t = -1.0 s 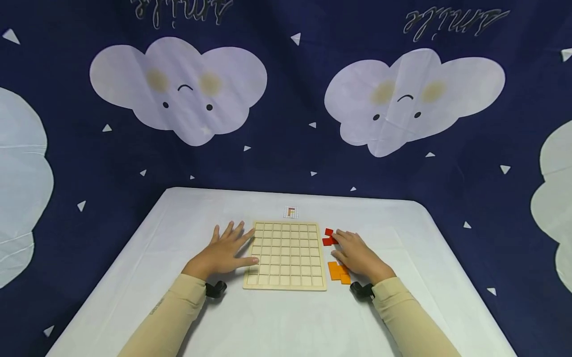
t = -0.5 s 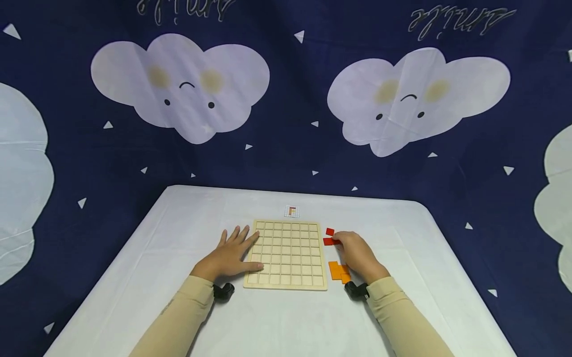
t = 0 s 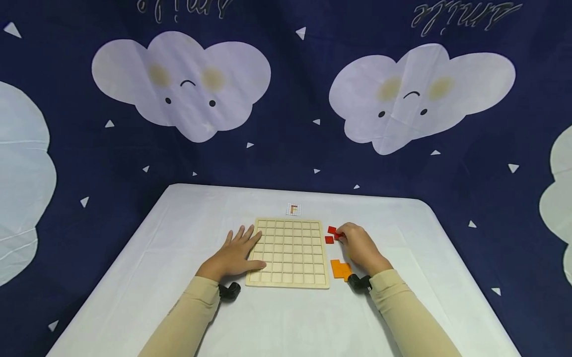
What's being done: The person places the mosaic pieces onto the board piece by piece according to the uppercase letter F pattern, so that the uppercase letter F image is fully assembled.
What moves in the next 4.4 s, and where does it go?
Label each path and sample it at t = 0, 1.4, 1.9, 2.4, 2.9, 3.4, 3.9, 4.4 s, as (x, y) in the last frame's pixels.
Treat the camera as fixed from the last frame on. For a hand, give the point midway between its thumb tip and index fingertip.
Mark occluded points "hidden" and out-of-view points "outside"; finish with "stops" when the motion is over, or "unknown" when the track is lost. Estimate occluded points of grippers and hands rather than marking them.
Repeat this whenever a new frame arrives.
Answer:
red square tile: (338, 236) (278, 231) stops
red square tile: (329, 240) (329, 240) (329, 240) (329, 240) (329, 240) (329, 240) (327, 236) (312, 233)
right hand: (338, 237) (279, 233) (280, 232) (314, 229) (331, 241) (327, 241) (325, 236) (311, 233)

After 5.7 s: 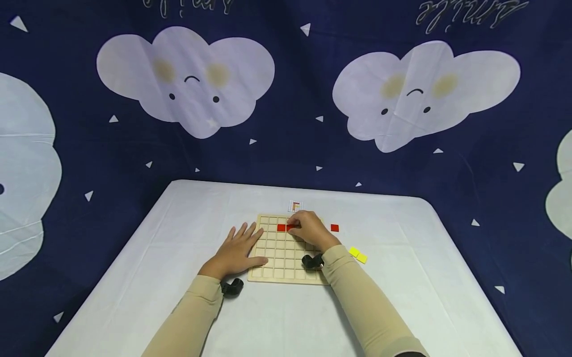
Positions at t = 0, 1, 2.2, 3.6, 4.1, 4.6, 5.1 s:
red square tile: (334, 227) hidden (335, 228) (304, 228) stops
right hand: (289, 229) (319, 219) (336, 228) (304, 228) (299, 229) (300, 228) (310, 226)

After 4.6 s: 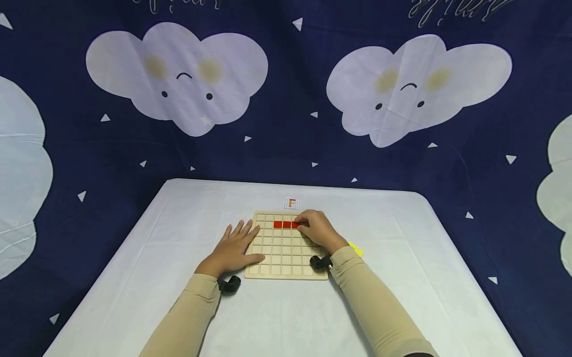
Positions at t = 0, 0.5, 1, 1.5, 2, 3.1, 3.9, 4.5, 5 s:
orange square tile: (334, 256) (334, 256) (334, 256) (334, 256) (333, 254) (310, 236) (277, 233) stops
right hand: (297, 225) (306, 222) (335, 235) (338, 246) (332, 251) (308, 235) (275, 232) (275, 232) (291, 230)

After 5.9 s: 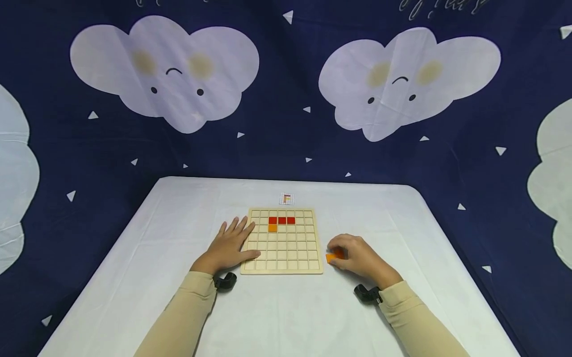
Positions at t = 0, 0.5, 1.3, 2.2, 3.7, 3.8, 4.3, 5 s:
orange square tile: (331, 258) (331, 259) (320, 248) (276, 235) (272, 237) stops
right hand: (330, 256) (329, 260) (319, 248) (276, 235) (287, 233) (295, 232) (332, 239) (338, 254)

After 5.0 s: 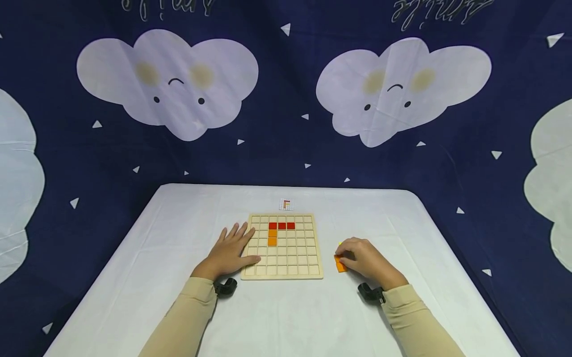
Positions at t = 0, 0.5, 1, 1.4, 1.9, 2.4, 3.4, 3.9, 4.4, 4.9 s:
orange square tile: (339, 260) (339, 259) (339, 257) (339, 256) (331, 252) (308, 250) (272, 251) stops
right hand: (338, 258) (338, 258) (341, 258) (341, 257) (333, 253) (309, 251) (272, 252) (277, 251) (311, 250) (341, 263)

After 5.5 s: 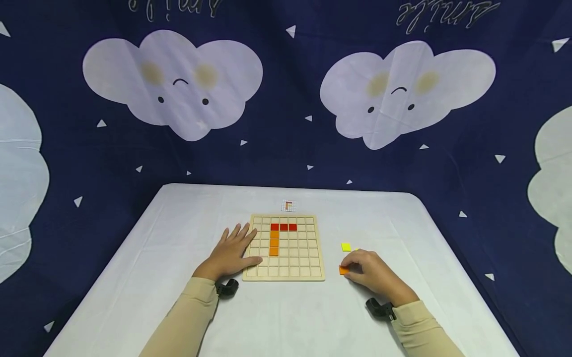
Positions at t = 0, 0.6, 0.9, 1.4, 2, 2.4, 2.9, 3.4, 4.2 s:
orange square tile: (344, 270) (332, 267) (322, 266) (299, 264) (277, 261) stops
right hand: (344, 272) (332, 268) (322, 266) (299, 264) (276, 262) (272, 262) (274, 261) (302, 248) (347, 243)

